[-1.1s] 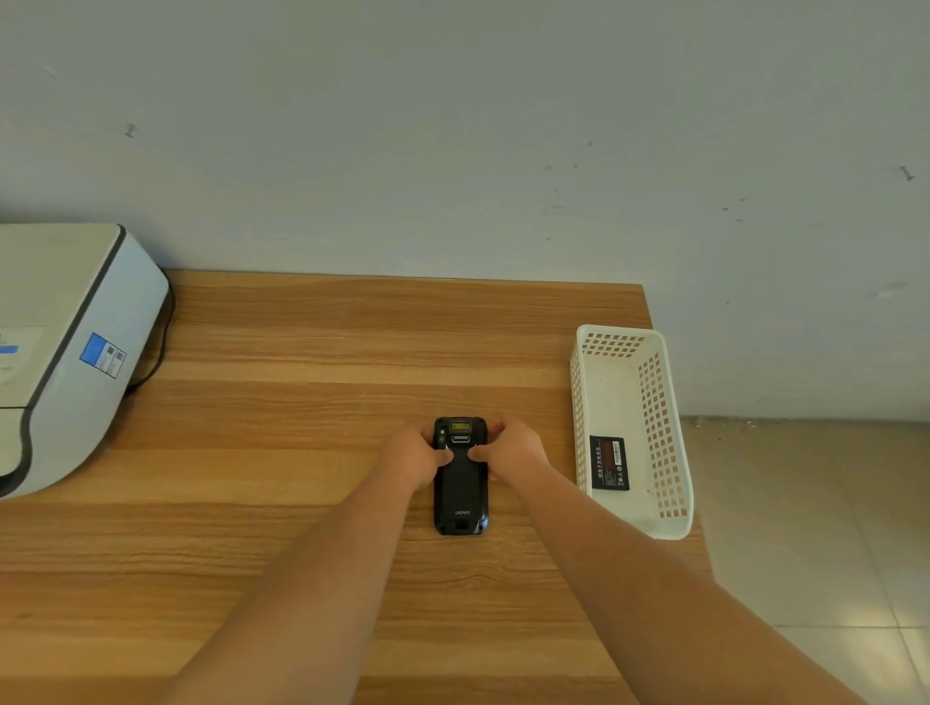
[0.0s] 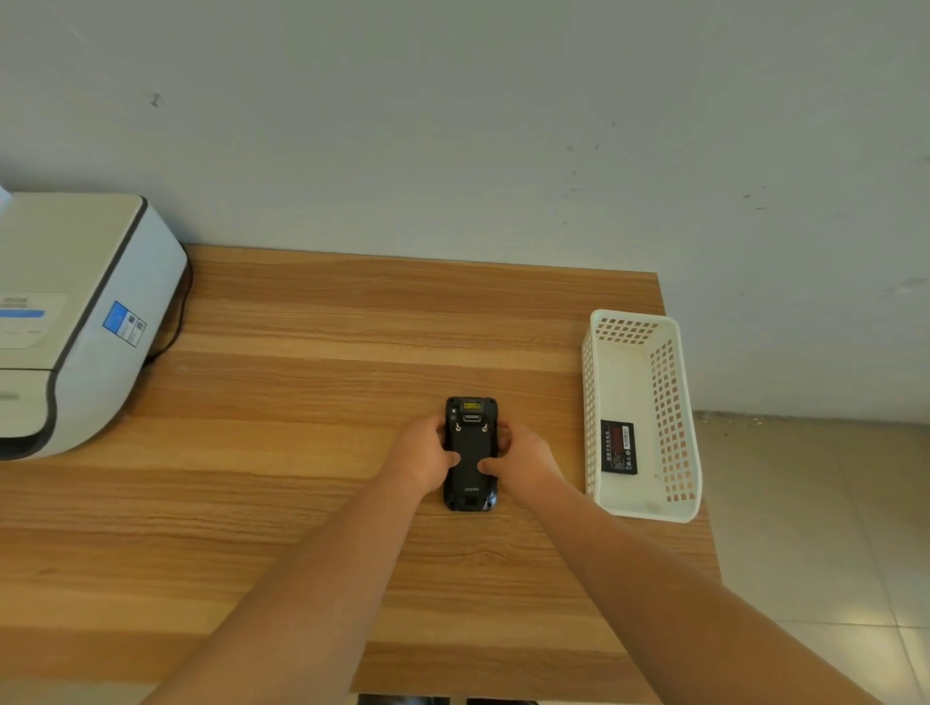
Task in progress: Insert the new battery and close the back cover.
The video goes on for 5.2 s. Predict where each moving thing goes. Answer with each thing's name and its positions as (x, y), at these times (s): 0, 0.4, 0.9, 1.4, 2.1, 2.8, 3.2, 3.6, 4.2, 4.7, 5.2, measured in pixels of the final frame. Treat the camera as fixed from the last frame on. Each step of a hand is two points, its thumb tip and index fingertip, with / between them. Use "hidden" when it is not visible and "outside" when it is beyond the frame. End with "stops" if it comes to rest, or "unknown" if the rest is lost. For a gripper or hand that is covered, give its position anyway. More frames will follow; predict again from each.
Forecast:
left hand: (457, 454)/(452, 427) (453, 440)/(446, 411) (463, 439)/(466, 418) (462, 440)/(467, 414) (460, 440)/(469, 410) (455, 441)/(462, 415) (461, 441)/(469, 407) stops
right hand: (481, 464)/(496, 420) (489, 441)/(494, 412) (488, 444)/(486, 419) (487, 446)/(481, 420) (484, 449)/(478, 421) (485, 451)/(478, 417) (484, 449)/(476, 413) (482, 452)/(478, 413) (482, 453)/(480, 419) (483, 452)/(487, 424) (483, 453)/(490, 427)

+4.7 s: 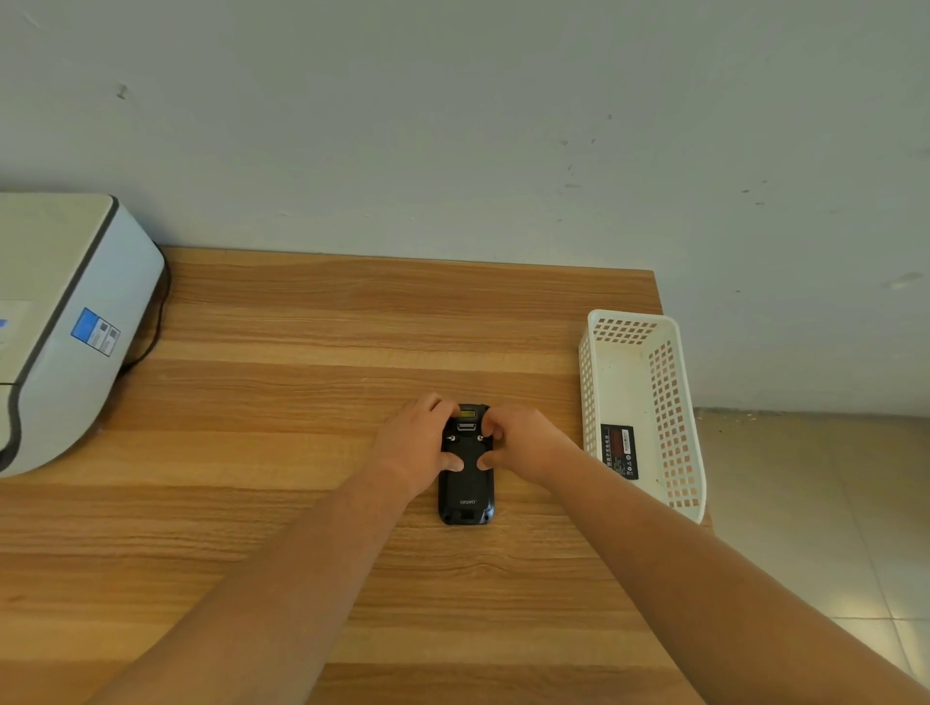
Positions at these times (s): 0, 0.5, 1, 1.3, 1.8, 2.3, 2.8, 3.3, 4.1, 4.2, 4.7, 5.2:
left hand: (463, 462)/(459, 412) (464, 460)/(458, 411) (463, 459)/(459, 410) (461, 455)/(445, 410) (457, 445)/(443, 425) (459, 453)/(443, 424) (458, 486)/(441, 426) (456, 510)/(439, 441) (457, 464)/(441, 447) (456, 451)/(442, 443) (467, 437)/(444, 441) (463, 436)/(445, 434)
right hand: (479, 461)/(483, 431) (479, 462)/(486, 434) (480, 462)/(495, 453) (483, 439)/(502, 441) (470, 441)/(493, 438) (472, 453)/(490, 441) (472, 477)/(488, 462) (476, 507)/(491, 468) (478, 475)/(494, 454) (478, 461)/(493, 451) (470, 441)/(490, 445) (471, 442)/(488, 442)

